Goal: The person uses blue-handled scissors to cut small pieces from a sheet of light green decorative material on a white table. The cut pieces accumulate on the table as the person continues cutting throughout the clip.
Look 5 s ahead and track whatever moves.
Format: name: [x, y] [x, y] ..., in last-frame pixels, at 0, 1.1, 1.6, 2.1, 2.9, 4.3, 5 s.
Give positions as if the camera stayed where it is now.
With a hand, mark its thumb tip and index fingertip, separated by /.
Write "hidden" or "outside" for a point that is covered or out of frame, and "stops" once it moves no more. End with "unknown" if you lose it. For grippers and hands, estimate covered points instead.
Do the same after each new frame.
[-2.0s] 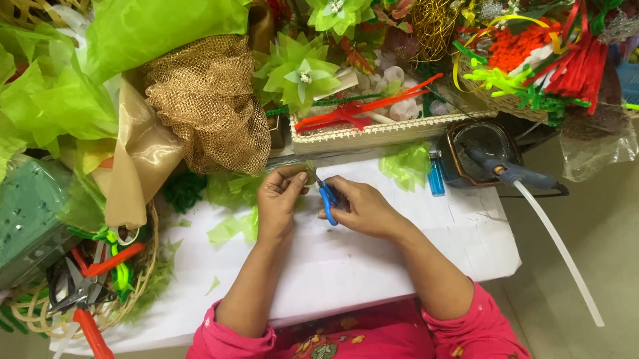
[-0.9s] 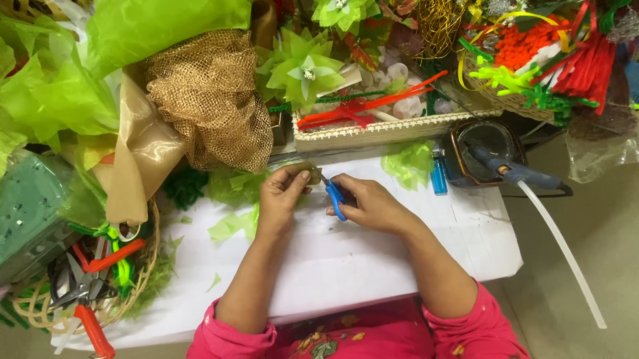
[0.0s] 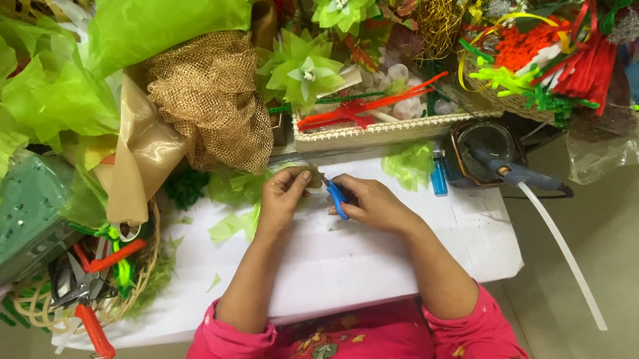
blue-handled scissors: [332, 189] [332, 190] [332, 190] [334, 189] [346, 178] [341, 185] [333, 190]

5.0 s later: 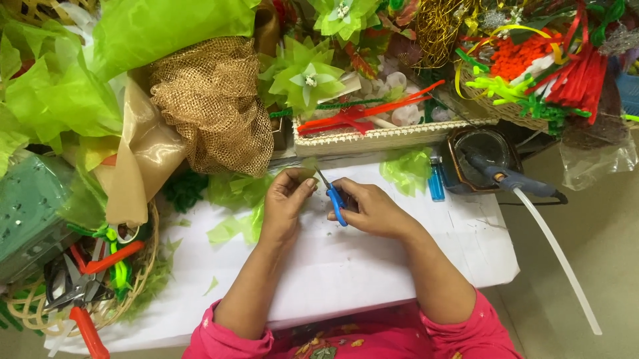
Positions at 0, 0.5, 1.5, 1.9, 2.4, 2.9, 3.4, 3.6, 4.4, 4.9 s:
small piece of light green fabric: [308, 170] [309, 172] [310, 173] [310, 174] [310, 174] [311, 177] [312, 180] [313, 181] stops

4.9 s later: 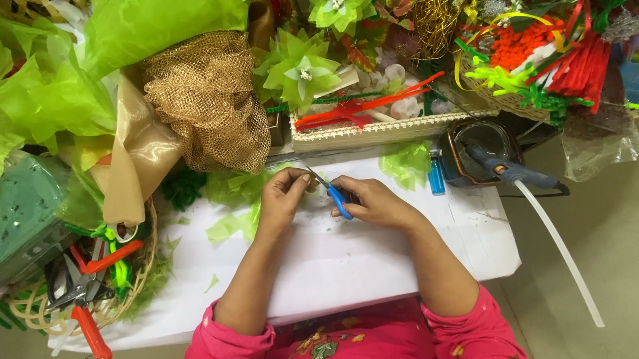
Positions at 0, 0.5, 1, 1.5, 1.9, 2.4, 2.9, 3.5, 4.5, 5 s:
blue-handled scissors: [332, 190] [350, 164] [360, 160] [352, 170] [348, 174] [324, 192] [324, 191] stops
small piece of light green fabric: [310, 182] [318, 180] [332, 183] [330, 182] [316, 179] [301, 165] stops
left hand: [309, 176]/[311, 173] [314, 183]/[319, 173] [324, 188]/[330, 171] [330, 189]/[329, 186] [313, 177]/[311, 175] [307, 170]/[303, 172] [306, 169]/[302, 172] [303, 169]/[299, 171] [306, 174]/[303, 174] [305, 170]/[304, 169]
right hand: [331, 211]/[328, 192] [339, 182]/[337, 165] [342, 180]/[349, 153] [338, 186]/[346, 156] [333, 189]/[340, 164] [321, 215]/[323, 192] stops

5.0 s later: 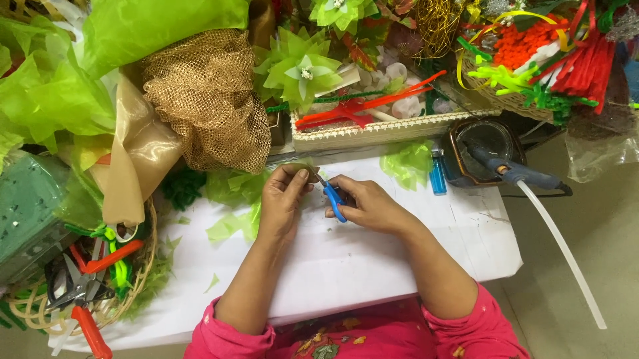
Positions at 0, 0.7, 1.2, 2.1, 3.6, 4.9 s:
blue-handled scissors: [329, 191] [330, 192] [330, 192] [331, 193] [337, 185] [352, 171]
small piece of light green fabric: [301, 168] [300, 168] [301, 169] [301, 170] [305, 170] [313, 174]
right hand: [325, 213]/[326, 192] [327, 211]/[327, 191] [327, 212]/[327, 192] [328, 213]/[326, 193] [332, 204]/[329, 183] [342, 191]/[331, 166]

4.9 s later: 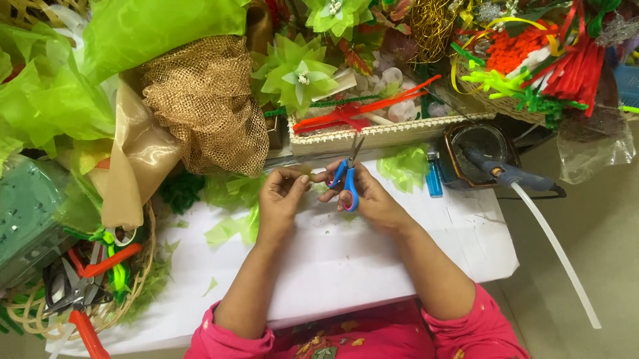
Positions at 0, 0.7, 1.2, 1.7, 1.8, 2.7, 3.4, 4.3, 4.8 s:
blue-handled scissors: [348, 174] [329, 194] [327, 193] [326, 194] [326, 195] [330, 193] stops
left hand: [306, 178]/[302, 176] [305, 177]/[294, 164] [307, 177]/[299, 164] [307, 177]/[301, 167] [307, 176]/[301, 166] [305, 176]/[301, 166] [307, 176]/[307, 170] stops
right hand: [338, 193]/[328, 169] [327, 219]/[327, 196] [328, 216]/[325, 193] [327, 218]/[323, 194] [327, 217]/[323, 193] [335, 211]/[328, 192] [336, 212]/[329, 194] [333, 215]/[329, 195] [338, 211]/[331, 194]

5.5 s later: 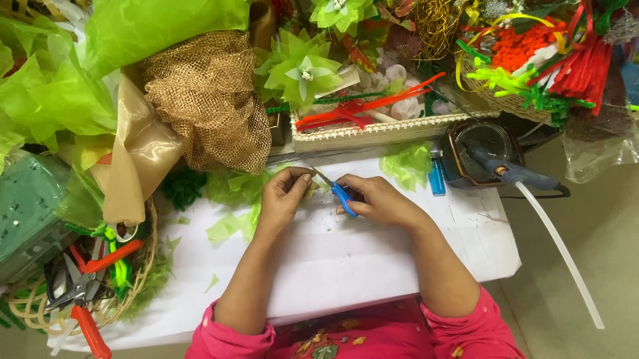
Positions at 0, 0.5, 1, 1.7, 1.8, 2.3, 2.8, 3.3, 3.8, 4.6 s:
blue-handled scissors: [336, 189] [345, 174] [344, 173] [342, 172] [342, 171] [342, 174] [350, 174] [322, 200] [337, 176] [327, 193]
small piece of light green fabric: [310, 182] [308, 173] [301, 176] [307, 169] [307, 167] [304, 165] [296, 169] [288, 164] [295, 170] [301, 172]
left hand: [310, 177]/[312, 172] [298, 172]/[304, 159] [301, 179]/[304, 169] [306, 175]/[306, 166] [308, 177]/[301, 155] [303, 173]/[301, 158] [296, 169]/[294, 164] [287, 166]/[283, 159] [296, 169]/[295, 165] [303, 175]/[299, 174]
right hand: [339, 209]/[335, 191] [341, 195]/[340, 172] [340, 193]/[339, 171] [345, 190]/[343, 169] [345, 191]/[342, 170] [346, 192]/[341, 170] [347, 189]/[344, 165] [309, 213]/[310, 170] [326, 192]/[331, 164] [327, 212]/[324, 191]

